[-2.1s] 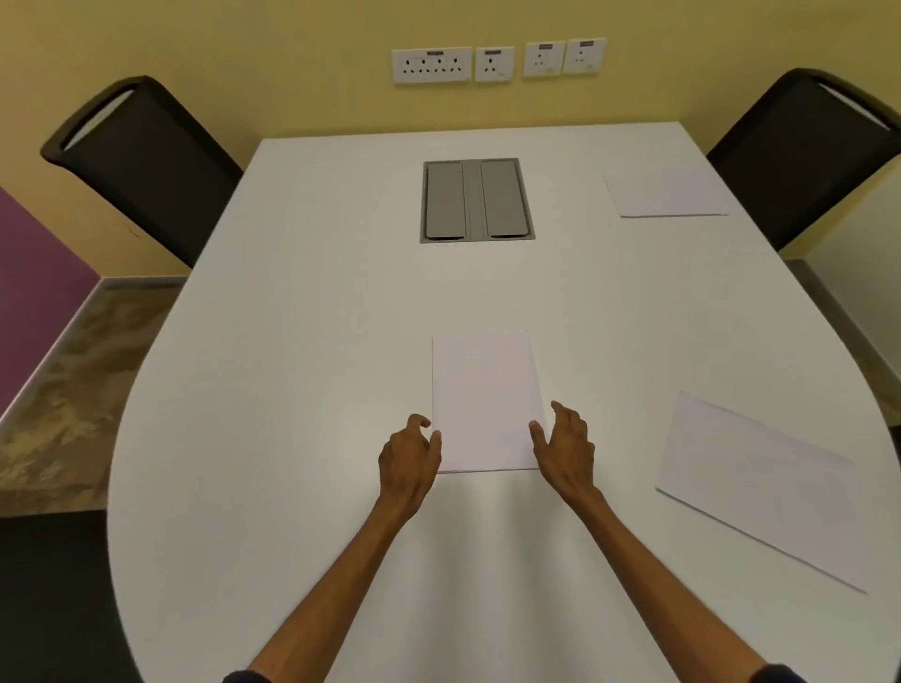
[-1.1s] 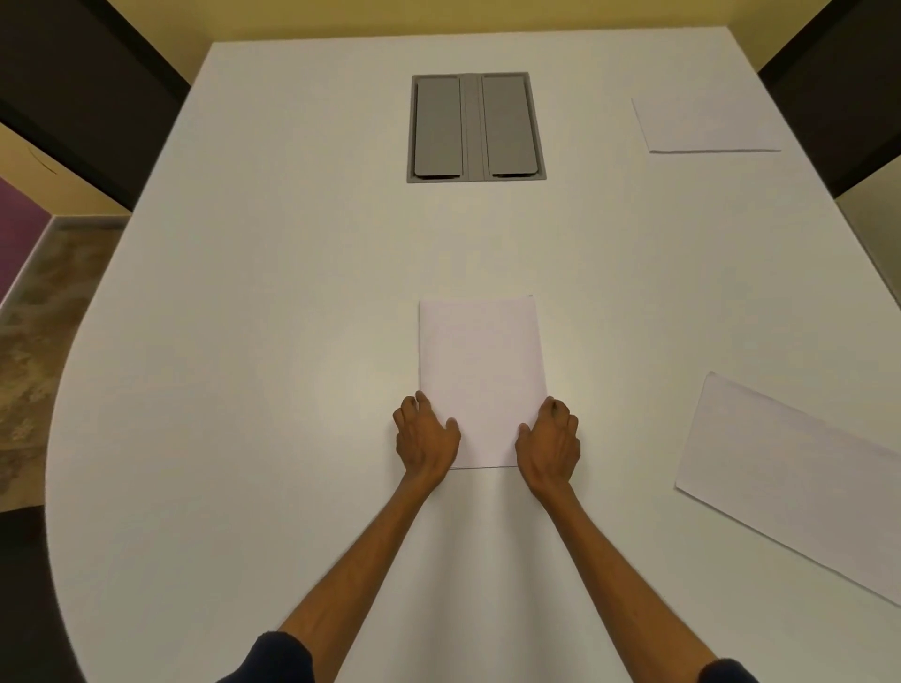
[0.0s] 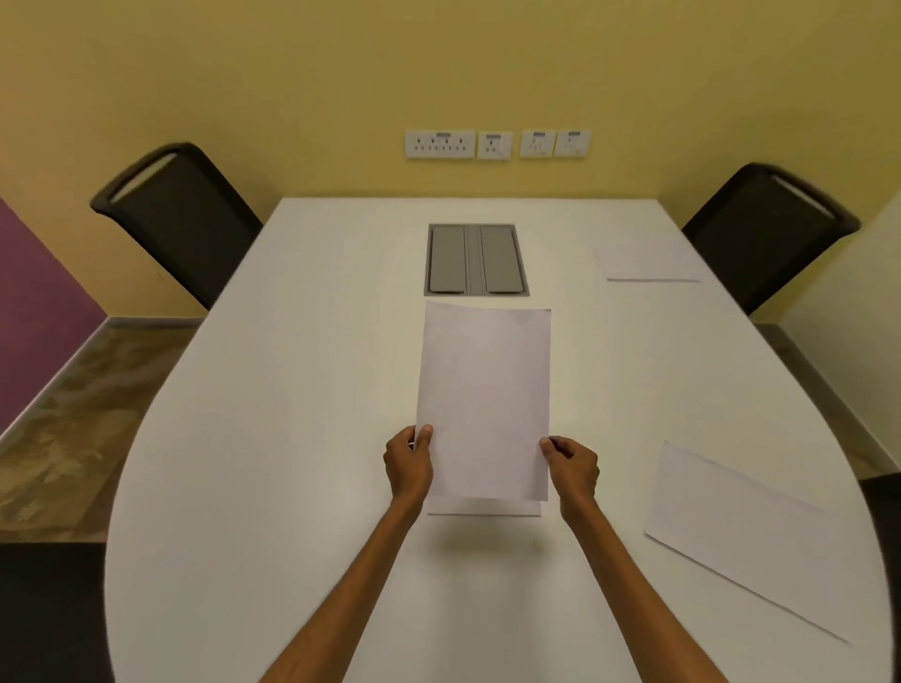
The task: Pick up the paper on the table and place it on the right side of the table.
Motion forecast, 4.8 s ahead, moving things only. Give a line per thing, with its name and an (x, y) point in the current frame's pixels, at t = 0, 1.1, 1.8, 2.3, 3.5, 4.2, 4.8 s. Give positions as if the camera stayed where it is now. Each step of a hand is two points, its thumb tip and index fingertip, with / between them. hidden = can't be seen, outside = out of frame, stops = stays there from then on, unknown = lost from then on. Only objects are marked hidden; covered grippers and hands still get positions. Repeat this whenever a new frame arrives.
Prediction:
white paper sheet: (484, 400) (413, 570) outside outside outside outside (93, 484)
left hand: (427, 427)/(424, 451) (284, 673)/outside outside outside outside outside (86, 469)/(79, 485)
right hand: (545, 441)/(544, 441) (559, 624)/(557, 601) outside outside outside outside/(12, 478) (146, 588)/(168, 587)

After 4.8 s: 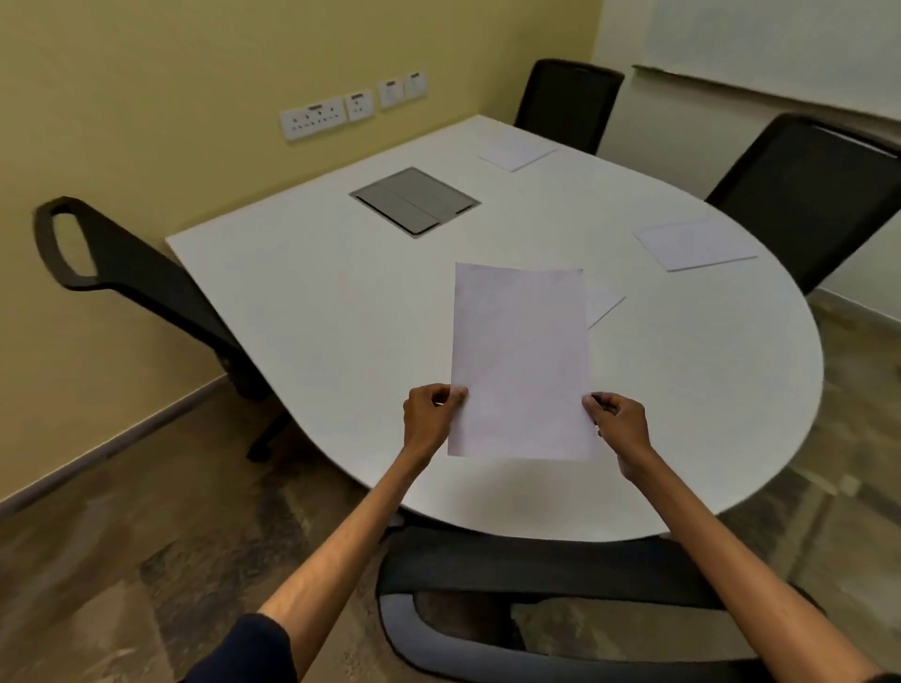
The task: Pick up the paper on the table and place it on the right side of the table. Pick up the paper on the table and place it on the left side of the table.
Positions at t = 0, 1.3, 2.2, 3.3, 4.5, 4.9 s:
white paper sheet: (520, 360) (532, 428) stops
left hand: (463, 392)/(463, 409) (492, 446)/(477, 455) (487, 471)/(488, 407) (531, 382)/(501, 334) outside/(890, 297) outside/(900, 274)
right hand: (584, 400)/(584, 400) (580, 456)/(587, 458) (566, 475)/(567, 411) (603, 383)/(621, 359) outside outside

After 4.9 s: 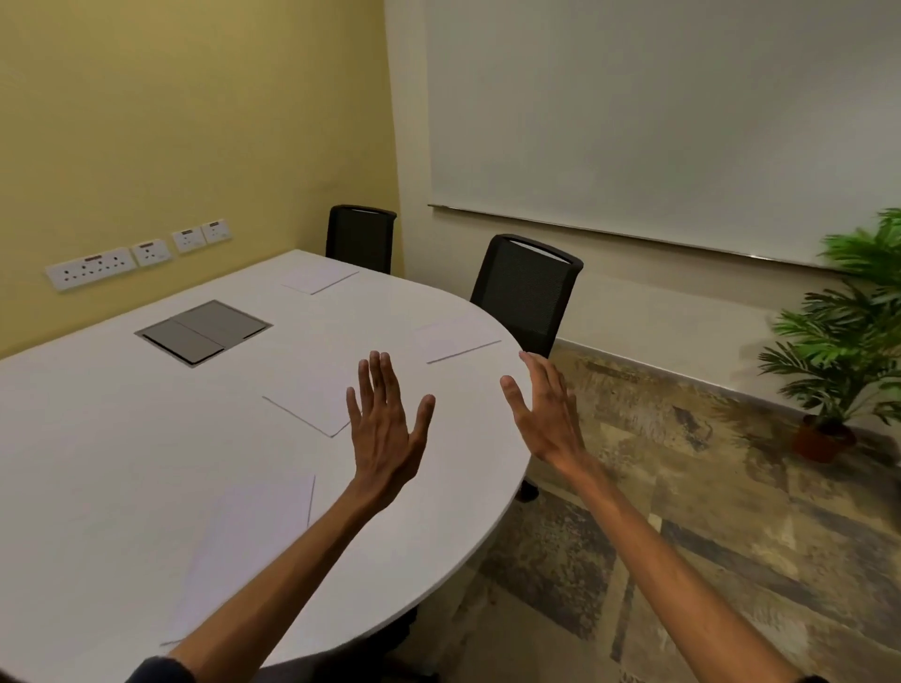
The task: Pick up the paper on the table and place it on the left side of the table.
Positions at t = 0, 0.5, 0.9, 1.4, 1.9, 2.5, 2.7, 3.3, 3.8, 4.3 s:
white paper sheet: (315, 396) (315, 396) (315, 396) (315, 396) (328, 396) (320, 388) (292, 373) (58, 430) outside hidden
left hand: (426, 398)/(380, 358) (413, 313)/(376, 293) (358, 329)/(322, 318) (320, 387)/(317, 393) (320, 410)/(307, 420) (311, 405)/(313, 411) (289, 392)/(289, 400) (85, 481)/(95, 491) outside unknown
right hand: (509, 378)/(522, 353) (472, 298)/(477, 288) (414, 304)/(417, 299) (381, 346)/(381, 345) (364, 379)/(367, 376) (361, 374)/(360, 375) (339, 358)/(339, 358) (186, 394)/(180, 391) outside outside

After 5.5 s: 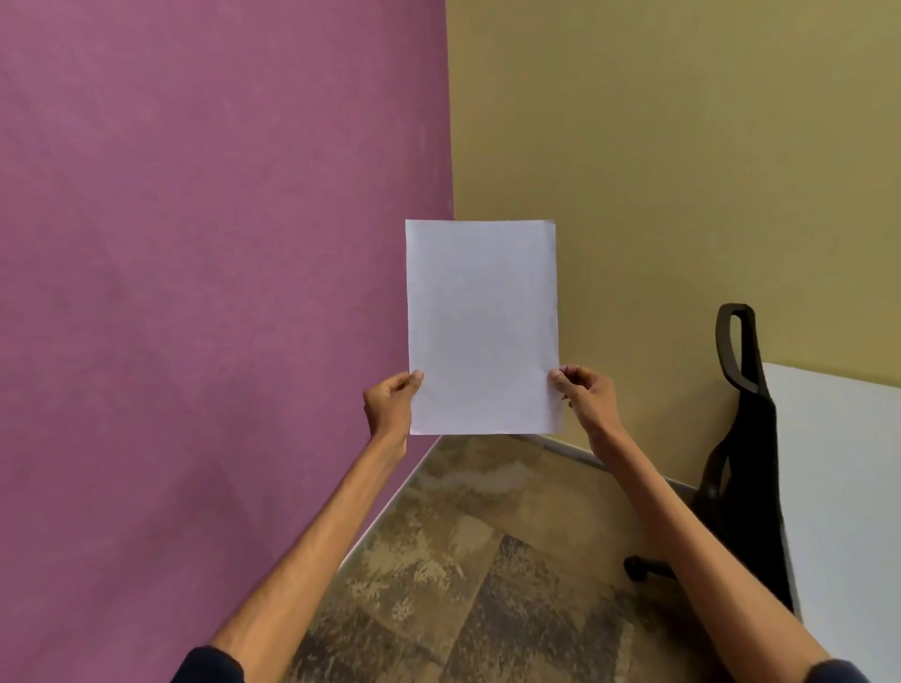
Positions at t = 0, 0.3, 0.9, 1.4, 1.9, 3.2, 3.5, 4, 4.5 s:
white paper sheet: (483, 327) (516, 301) (619, 249) (724, 243) (850, 271) outside (890, 452) (886, 460) (883, 456)
left hand: (421, 377)/(415, 379) (464, 338)/(460, 343) (572, 272)/(568, 280) (672, 257)/(669, 266) (786, 272)/(785, 278) (863, 420)/(846, 418) (851, 424)/(836, 417) (844, 429)/(832, 425) (834, 431)/(897, 433)
right hand: (554, 374)/(548, 379) (574, 338)/(569, 341) (661, 280)/(658, 283) (753, 279)/(750, 280) (848, 315)/(846, 316) (887, 476)/(880, 481) (874, 479)/(869, 480) (864, 485)/(859, 483) (851, 465)/outside

